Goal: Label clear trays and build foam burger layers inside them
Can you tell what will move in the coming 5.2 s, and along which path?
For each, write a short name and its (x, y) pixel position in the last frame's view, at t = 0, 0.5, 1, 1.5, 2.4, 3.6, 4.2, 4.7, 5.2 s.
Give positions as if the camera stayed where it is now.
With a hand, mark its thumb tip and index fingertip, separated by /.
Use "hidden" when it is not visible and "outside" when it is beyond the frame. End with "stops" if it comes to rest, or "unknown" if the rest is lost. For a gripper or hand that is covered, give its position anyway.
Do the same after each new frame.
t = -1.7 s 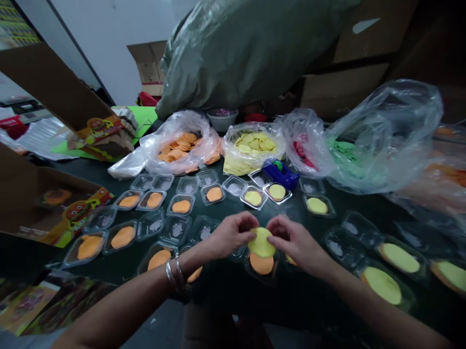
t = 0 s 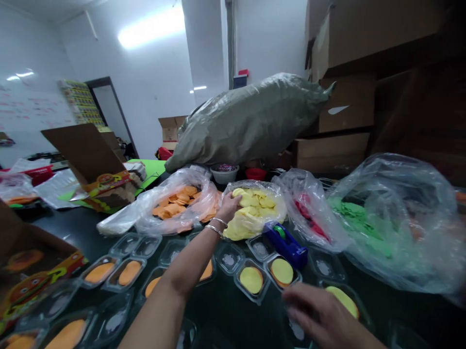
yellow foam disc: hidden (223, 248) (212, 271) (192, 279) (207, 274) stops
yellow foam disc: hidden (203, 235) (179, 263) (168, 264) outside hidden outside stops
yellow foam disc: hidden hidden hidden hidden hidden hidden (161, 260) (118, 275) (118, 285)
yellow foam disc: hidden hidden hidden hidden hidden hidden (126, 260) (72, 293) (83, 293)
left hand: (246, 197)/(245, 196) (200, 240)/(199, 234) (162, 261)/(170, 257) (151, 266)/(160, 263) (176, 282)/(184, 276) (244, 205)/(242, 200) (136, 260)/(136, 254) (73, 291)/(85, 280) (79, 296)/(93, 277)
right hand: (288, 311)/(284, 310) (213, 259)/(222, 255) (204, 268)/(201, 272) (173, 288)/(181, 292) outside (254, 276)/(254, 279) (160, 266)/(170, 256) (127, 268)/(129, 266) (126, 279)/(127, 280)

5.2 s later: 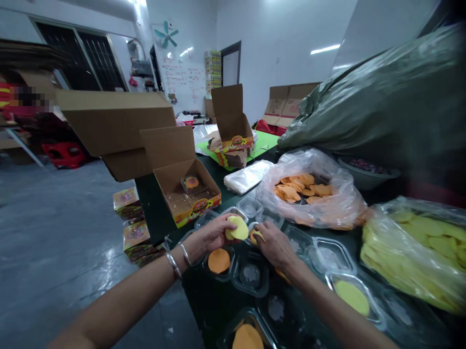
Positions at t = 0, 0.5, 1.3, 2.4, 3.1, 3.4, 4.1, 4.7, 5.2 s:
yellow foam disc: (255, 236) (266, 231) stops
yellow foam disc: (237, 227) (245, 210) (237, 215) stops
yellow foam disc: hidden (229, 205) (224, 237) (223, 273) hidden hidden (217, 280) stops
yellow foam disc: hidden hidden hidden hidden hidden hidden (315, 260) (190, 247) (195, 245)
yellow foam disc: hidden hidden hidden hidden hidden hidden (268, 277) (157, 291) (159, 290)
yellow foam disc: hidden hidden hidden hidden hidden hidden (259, 264) (147, 288) (148, 287)
left hand: (238, 229)/(241, 218) (237, 211)/(233, 202) (227, 234)/(227, 227) (225, 310)/(227, 303) outside unknown
right hand: (258, 233)/(255, 233) (246, 206)/(245, 207) (228, 228)/(225, 229) (362, 304)/(359, 309) outside outside (317, 258)/(317, 255) (199, 240)/(200, 237) (198, 239)/(196, 238)

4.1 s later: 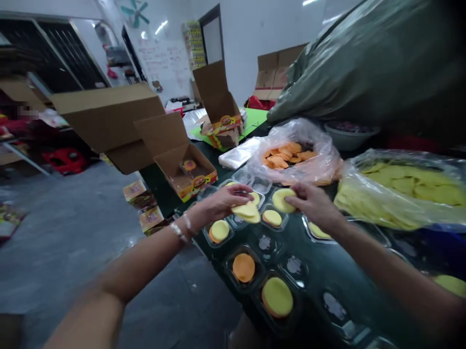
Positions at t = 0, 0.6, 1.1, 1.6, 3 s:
yellow foam disc: (284, 200) (195, 209) (200, 209) (199, 206) (202, 208)
yellow foam disc: (250, 215) (176, 240) (178, 240) (180, 242) (241, 258)
yellow foam disc: (244, 208) (169, 239) (169, 239) (170, 241) (224, 238)
left hand: (252, 202)/(253, 192) (169, 235)/(167, 227) (169, 237)/(165, 227) (180, 237)/(177, 228) (215, 233)/(209, 220)
right hand: (287, 200)/(289, 199) (202, 205)/(203, 204) (202, 206)/(200, 206) (202, 206)/(203, 208) (239, 265)/(238, 264)

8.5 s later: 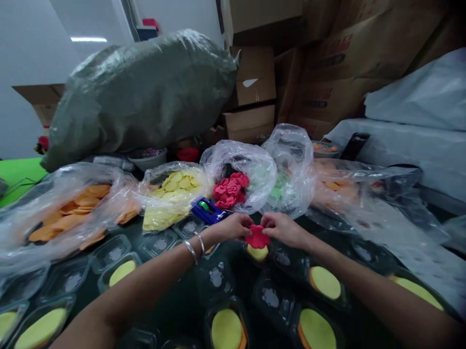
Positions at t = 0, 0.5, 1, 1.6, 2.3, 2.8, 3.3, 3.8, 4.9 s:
red wavy foam slice: hidden hidden (236, 181) (248, 189) (243, 208) (243, 210) (252, 216) (295, 245) (340, 265)
left hand: (252, 235)/(255, 231) (235, 197)/(236, 198) (226, 185)/(227, 183) (242, 194)/(243, 186) (246, 204)/(245, 201) (239, 205)/(239, 201) (248, 215)/(248, 207) (286, 231)/(273, 223) (332, 248)/(312, 230)
right hand: (266, 232)/(262, 230) (252, 208)/(249, 209) unknown

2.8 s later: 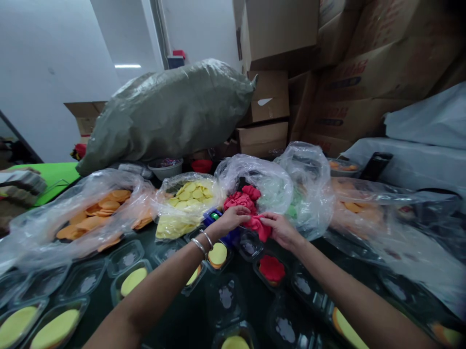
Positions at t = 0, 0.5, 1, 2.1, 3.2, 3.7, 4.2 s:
red wavy foam slice: (257, 225) (267, 232) (315, 269) (371, 299) outside outside outside
left hand: (253, 220)/(253, 216) (264, 231)/(263, 223) (305, 252)/(291, 243) (359, 278)/(335, 254) outside outside outside

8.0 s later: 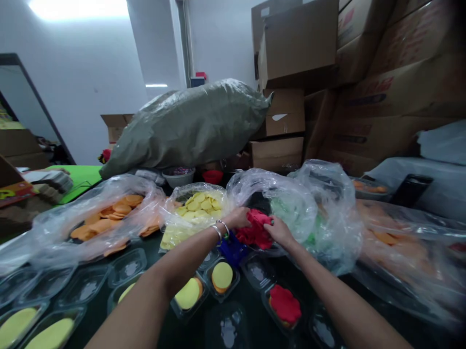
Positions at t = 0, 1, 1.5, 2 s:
red wavy foam slice: (258, 220) (257, 227) (253, 230) (324, 298)
left hand: (250, 226)/(251, 221) (258, 230)/(259, 221) (252, 229)/(248, 220) (317, 314)/(308, 273)
right hand: (265, 225)/(263, 222) (257, 218)/(261, 218) (251, 236)/(254, 231) (335, 304)/(329, 296)

